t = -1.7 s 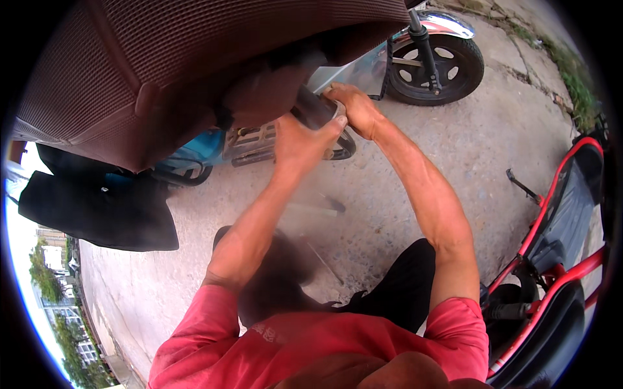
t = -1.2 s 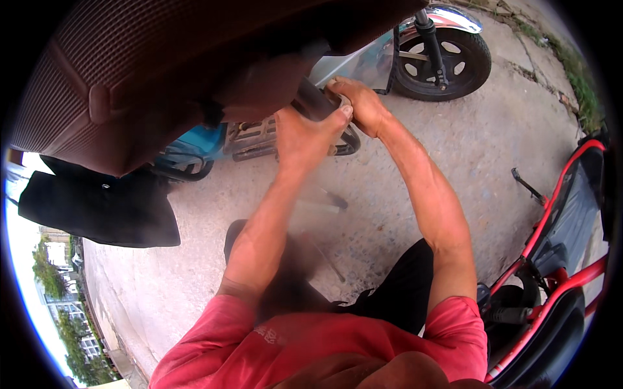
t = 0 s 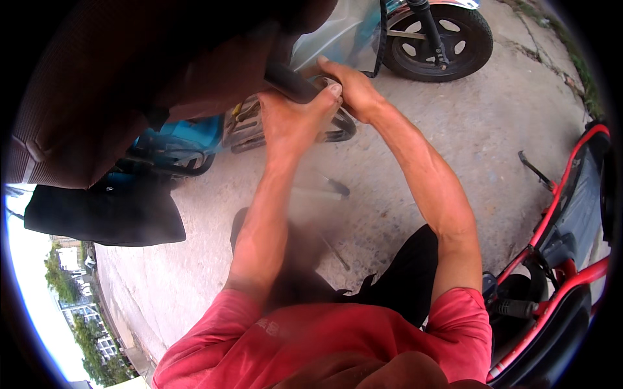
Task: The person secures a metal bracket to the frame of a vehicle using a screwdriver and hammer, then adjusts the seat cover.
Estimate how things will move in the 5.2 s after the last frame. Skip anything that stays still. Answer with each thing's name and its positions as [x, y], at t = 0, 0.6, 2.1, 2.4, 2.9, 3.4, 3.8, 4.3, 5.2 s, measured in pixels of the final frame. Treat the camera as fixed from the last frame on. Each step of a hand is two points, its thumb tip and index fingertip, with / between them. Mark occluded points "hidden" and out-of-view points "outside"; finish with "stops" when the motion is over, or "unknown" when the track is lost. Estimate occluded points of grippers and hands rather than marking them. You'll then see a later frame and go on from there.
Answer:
small metal screw: hidden [382, 176] [348, 101] [349, 97] [343, 100] [343, 95] [348, 93] [349, 92] [351, 88]
left hand: [339, 93]/[305, 83] [339, 90]/[301, 76] [335, 87]/[316, 88] [332, 87]/[312, 86] [331, 84]/[309, 82] [331, 90]/[309, 86] [330, 87]/[305, 82] [339, 91]/[302, 77] [342, 90]/[296, 73]
right hand: [322, 59]/[304, 75] [376, 184]/[381, 182] [353, 102]/[351, 94] [354, 104]/[356, 95] [345, 107]/[353, 98] [342, 100]/[350, 105] [343, 98]/[359, 103] [343, 96]/[354, 105] [353, 91]/[353, 109]

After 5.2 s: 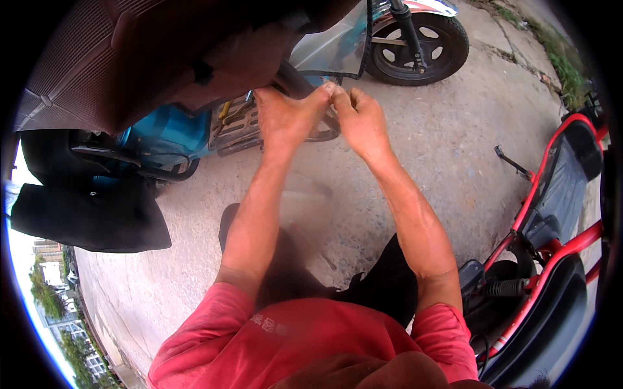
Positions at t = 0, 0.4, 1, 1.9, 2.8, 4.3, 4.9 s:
left hand: [331, 90]/[287, 75] [333, 92]/[287, 74] [327, 89]/[289, 76] [324, 88]/[293, 77] [329, 91]/[293, 80] [325, 88]/[297, 82] [323, 87]/[298, 82]
right hand: [340, 91]/[340, 108] [333, 104]/[344, 108] [328, 52]/[326, 61] [317, 61]/[311, 67] [335, 111]/[342, 100] [335, 88]/[341, 108] [332, 104]/[346, 103]

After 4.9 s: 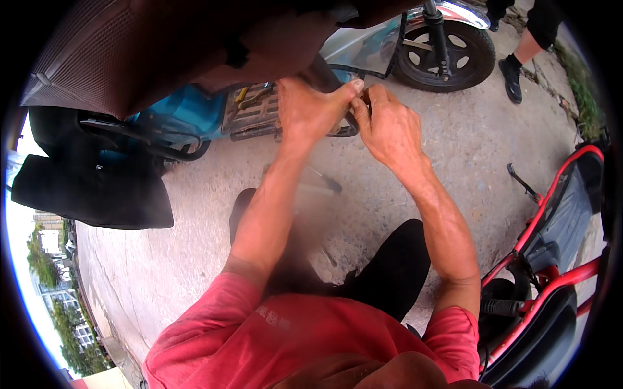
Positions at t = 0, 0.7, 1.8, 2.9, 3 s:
left hand: [350, 83]/[324, 75] [351, 84]/[312, 68] [356, 94]/[329, 79] [360, 139]/[338, 112] [359, 133]/[340, 108]
right hand: [357, 102]/[372, 102] [354, 99]/[366, 102] [367, 71]/[360, 76] [349, 83]/[334, 81] [351, 75]/[332, 80]

